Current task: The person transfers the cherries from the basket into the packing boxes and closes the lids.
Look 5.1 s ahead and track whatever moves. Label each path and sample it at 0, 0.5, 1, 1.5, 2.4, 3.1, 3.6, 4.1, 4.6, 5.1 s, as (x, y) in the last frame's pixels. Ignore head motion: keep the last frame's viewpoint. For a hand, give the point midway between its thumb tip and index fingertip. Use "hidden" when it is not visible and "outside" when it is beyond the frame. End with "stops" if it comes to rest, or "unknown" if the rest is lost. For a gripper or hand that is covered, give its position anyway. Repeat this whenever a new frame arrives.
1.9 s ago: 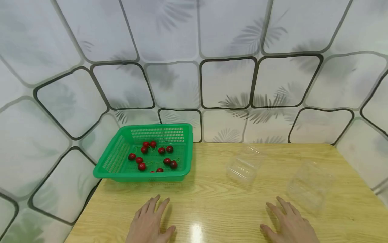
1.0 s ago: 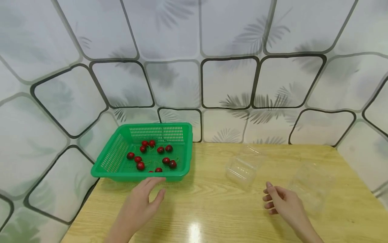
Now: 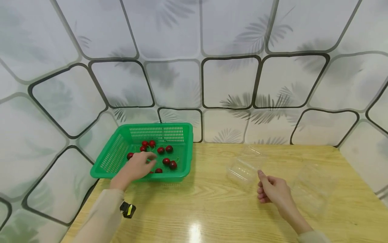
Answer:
clear plastic clamshell box: (246, 167) (246, 167) (246, 167) (246, 169) (245, 171) (244, 173) (243, 175) (243, 177) stops
pair of red cherries: (156, 171) (156, 171) (156, 171) (156, 171) (156, 172) (157, 170) (158, 165) (160, 163) (170, 160) (180, 164)
left hand: (158, 159) (158, 160) (159, 163) (158, 165) (158, 163) (155, 162) (153, 158) (154, 157) (163, 156) (175, 156)
right hand: (258, 179) (255, 180) (253, 181) (251, 184) (252, 186) (252, 189) (253, 194) (253, 198) (251, 200) (250, 204)

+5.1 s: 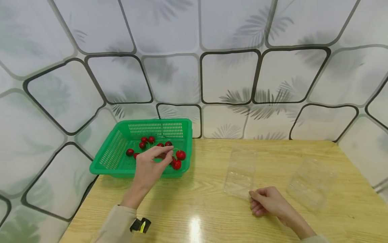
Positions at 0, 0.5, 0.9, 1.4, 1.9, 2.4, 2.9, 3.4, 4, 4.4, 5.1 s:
pair of red cherries: (179, 160) (184, 169) (200, 169) (215, 183) (229, 185) (230, 188) (235, 190) (241, 191) stops
left hand: (174, 152) (182, 157) (194, 162) (209, 174) (222, 176) (224, 179) (225, 183) (229, 183) (229, 186) (229, 183) (190, 157)

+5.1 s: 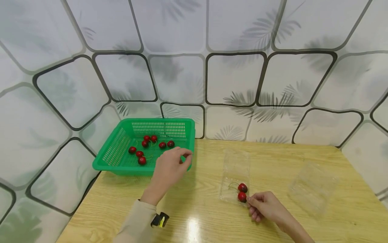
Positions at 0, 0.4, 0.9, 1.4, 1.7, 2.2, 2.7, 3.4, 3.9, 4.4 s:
pair of red cherries: (141, 158) (141, 158) hidden hidden hidden hidden (145, 157) (146, 156) stops
left hand: (192, 157) (169, 153) (154, 149) (150, 154) (146, 157) (144, 162) (143, 158) (140, 154) stops

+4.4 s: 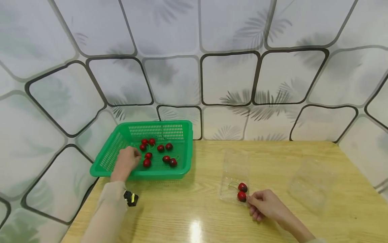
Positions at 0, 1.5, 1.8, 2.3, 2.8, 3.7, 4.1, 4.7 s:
pair of red cherries: (147, 160) (170, 147) (189, 152) (219, 172) (232, 187) (235, 192) stops
left hand: (140, 156) (164, 148) (181, 155) (210, 175) (224, 189) (228, 193) (228, 194) (228, 197)

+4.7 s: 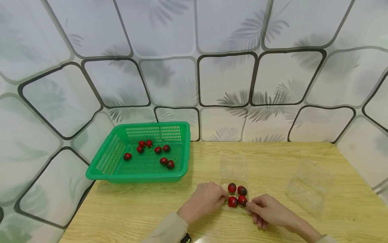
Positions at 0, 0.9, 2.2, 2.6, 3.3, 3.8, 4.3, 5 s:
left hand: (226, 199) (203, 163) (176, 160) (175, 164) (171, 169) (170, 159) (170, 158) (168, 161)

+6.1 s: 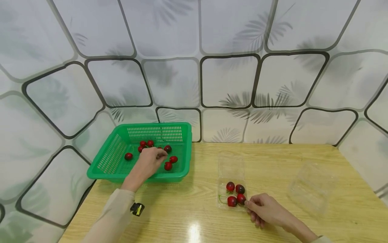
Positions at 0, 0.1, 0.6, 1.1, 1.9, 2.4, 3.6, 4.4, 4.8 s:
pair of red cherries: (171, 163) (171, 160) (178, 150) (194, 161) (211, 180) (216, 186) (224, 195) hidden hidden
left hand: (167, 157) (167, 156) (171, 150) (184, 158) (203, 176) (211, 184) (223, 193) (237, 194) (240, 195)

